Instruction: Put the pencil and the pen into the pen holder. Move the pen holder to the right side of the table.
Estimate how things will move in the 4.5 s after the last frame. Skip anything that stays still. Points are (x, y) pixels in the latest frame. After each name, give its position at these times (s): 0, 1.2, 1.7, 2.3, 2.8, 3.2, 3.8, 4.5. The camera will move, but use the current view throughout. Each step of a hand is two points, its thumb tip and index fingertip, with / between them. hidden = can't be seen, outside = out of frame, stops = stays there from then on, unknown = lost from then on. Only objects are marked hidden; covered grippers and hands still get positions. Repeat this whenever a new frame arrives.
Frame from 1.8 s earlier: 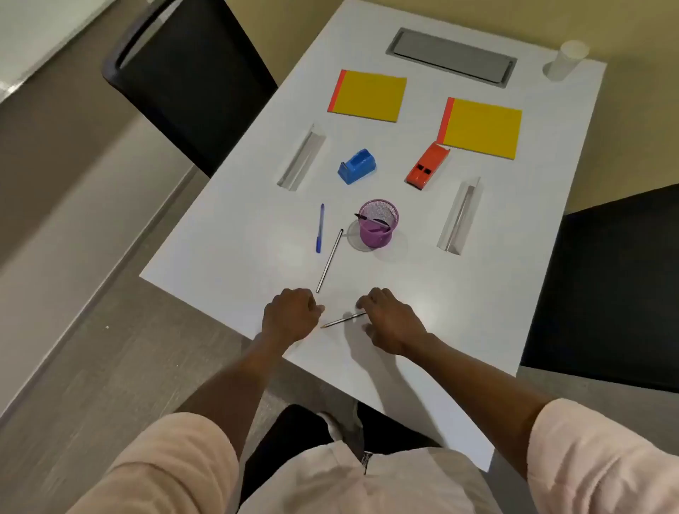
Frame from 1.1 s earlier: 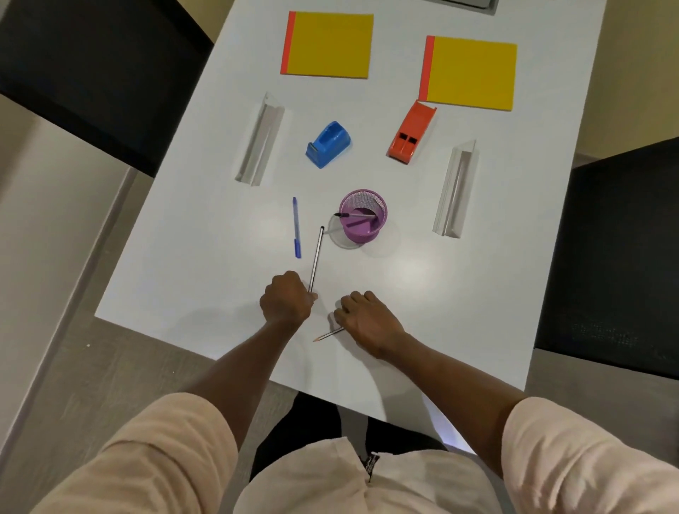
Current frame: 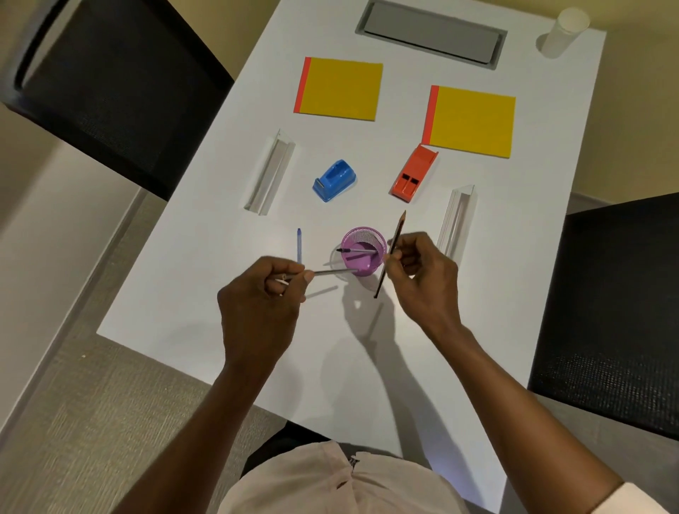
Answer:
black striped pencil: (315, 273) (340, 247) stops
sharpened black pencil: (389, 254) (359, 236) (351, 234) stops
blue pen: (299, 248) (299, 248) (299, 248) (303, 241) (266, 278) (336, 243) (366, 245) (365, 241)
left hand: (303, 271)/(299, 272) (331, 265)/(309, 252) (337, 337)/(279, 291) (336, 341)/(278, 293) (333, 340)/(274, 292) (338, 342)/(281, 291) (352, 354)/(313, 286) (340, 320)/(315, 283)
right hand: (391, 258)/(396, 251) (370, 250)/(368, 248) (317, 293)/(314, 284) (307, 272)/(301, 264) (277, 282)/(268, 268) (334, 250)/(335, 239) (370, 246)/(375, 232) (342, 267)/(370, 231)

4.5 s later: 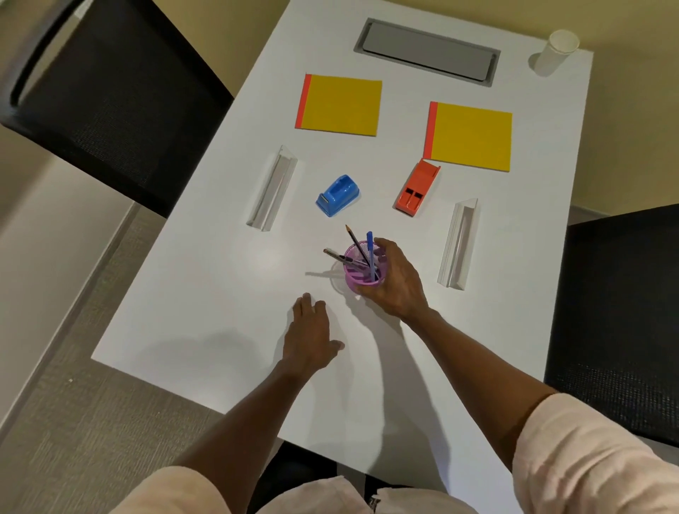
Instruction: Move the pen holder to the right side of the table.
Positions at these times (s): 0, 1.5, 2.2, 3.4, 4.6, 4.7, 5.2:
black striped pencil: (343, 259) (448, 411) outside outside outside outside outside
sharpened black pencil: (359, 247) (458, 476) outside outside outside outside outside
blue pen: (371, 255) (440, 467) outside outside outside outside outside
purple mesh pen holder: (365, 267) (444, 498) outside outside outside outside outside
left hand: (345, 337)/(318, 298) outside/(463, 456) outside outside outside outside outside
right hand: (348, 283)/(375, 245) (465, 455)/(473, 418) outside outside outside outside outside

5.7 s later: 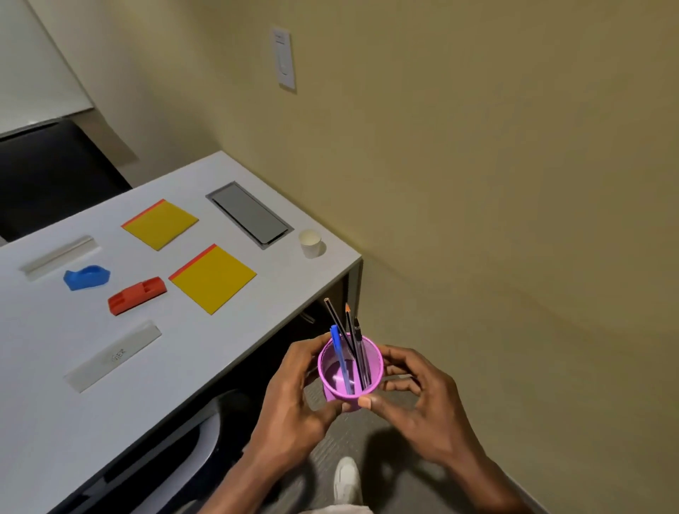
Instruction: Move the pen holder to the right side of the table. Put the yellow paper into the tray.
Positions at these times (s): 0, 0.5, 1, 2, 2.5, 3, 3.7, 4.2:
black striped pencil: (339, 325) (309, 246) (294, 194) (288, 187) (296, 195) stops
sharpened black pencil: (354, 339) (321, 255) (305, 204) (294, 191) (301, 199) stops
blue pen: (342, 358) (311, 267) (297, 209) (288, 196) (295, 204) (299, 200) stops
purple mesh pen holder: (350, 370) (319, 268) (306, 205) (291, 193) (298, 202) stops
left hand: (363, 402)/(338, 336) (337, 276)/(303, 244) (320, 214)/(288, 190) (287, 192)/(283, 186) (296, 205)/(288, 194) (277, 213)/(264, 203) (217, 263)/(204, 269) (204, 265)/(178, 286)
right hand: (360, 399)/(376, 346) (332, 279)/(338, 247) (317, 206)/(320, 189) (293, 195)/(298, 185) (303, 203)/(310, 195) (285, 189)/(291, 170) (237, 243)/(238, 237) (229, 253)/(233, 246)

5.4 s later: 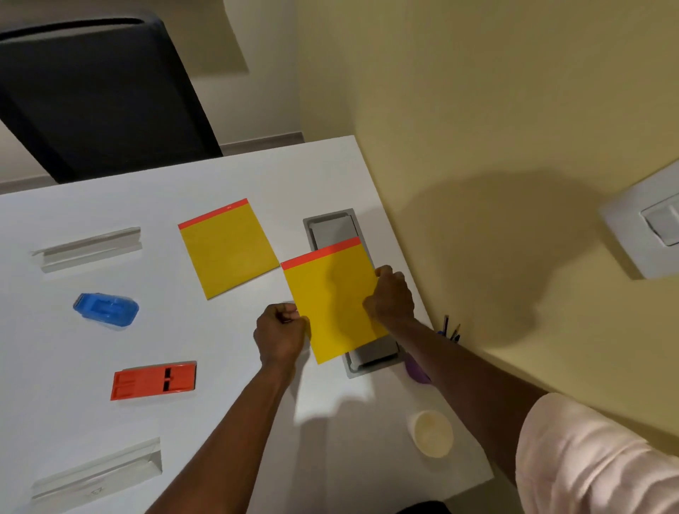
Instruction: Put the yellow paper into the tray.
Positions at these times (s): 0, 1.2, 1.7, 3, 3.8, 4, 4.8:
yellow notepad with red binding: (335, 299) (384, 288) (384, 288) (384, 288) (384, 288) hidden hidden
yellow notepad with red binding: (228, 247) (228, 247) (230, 230) (314, 265) (379, 282) stops
left hand: (300, 323)/(295, 309) (294, 275)/(281, 274) (218, 253)/(197, 264) (296, 301)/(271, 273) (359, 311)/(339, 293) (367, 312)/(349, 300) (375, 312)/(344, 304)
right hand: (370, 302)/(380, 276) (343, 277)/(359, 256) (265, 254)/(280, 235) (348, 274)/(358, 257) (415, 289)/(423, 273) (414, 291)/(421, 279) (393, 297)/(413, 286)

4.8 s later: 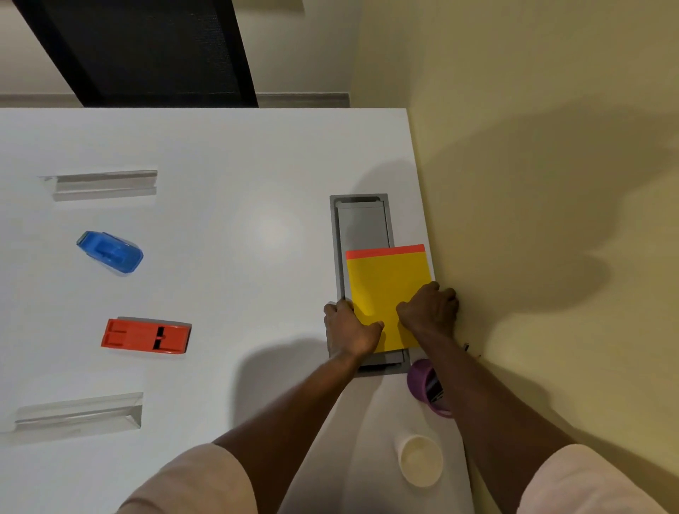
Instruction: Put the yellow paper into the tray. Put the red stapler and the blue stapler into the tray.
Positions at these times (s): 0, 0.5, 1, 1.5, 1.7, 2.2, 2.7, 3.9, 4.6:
yellow notepad with red binding: (392, 299) (400, 299) (363, 302) stops
red stapler: (146, 336) (146, 336) (146, 336) (146, 336) (131, 344) (160, 312) (358, 203) (391, 209) (391, 209)
left hand: (381, 322)/(350, 305) (387, 320)/(361, 303) (306, 369)/(266, 332) (287, 420)/(241, 363) (288, 421)/(244, 366) (281, 431)/(231, 377) (294, 422)/(245, 349) (271, 399)/(202, 347) (265, 422)/(196, 352)
right hand: (404, 308)/(429, 300) (415, 309)/(439, 307) (316, 291)/(332, 263) (168, 354)/(168, 311) (153, 369)/(153, 324) (172, 338)/(185, 305) (348, 222)/(379, 210) (334, 233)/(352, 209) (122, 272)/(118, 239)

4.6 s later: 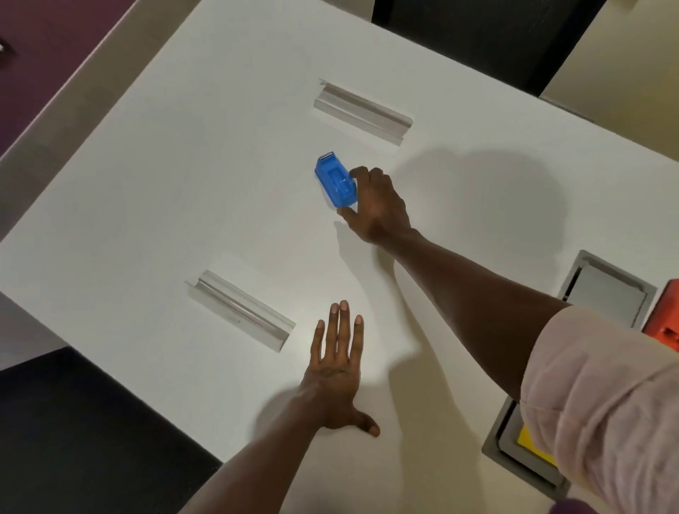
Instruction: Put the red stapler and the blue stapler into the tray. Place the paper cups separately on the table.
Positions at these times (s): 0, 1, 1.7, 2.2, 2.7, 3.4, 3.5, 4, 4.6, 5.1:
blue tape dispenser: (336, 180) (371, 226) (551, 320) (631, 303) (600, 292) (586, 279) stops
left hand: (384, 434)/(354, 319) (370, 430)/(339, 326) (425, 445)/(397, 336) (441, 461)/(432, 336) (437, 456)/(429, 335) (440, 446)/(428, 325) (436, 447)/(429, 328) (453, 482)/(408, 407) outside outside
right hand: (343, 210)/(356, 178) (371, 248)/(385, 220) (547, 335)/(581, 320) (618, 318)/(656, 304) (589, 303)/(628, 298) (632, 342)/outside (630, 375)/outside outside outside outside

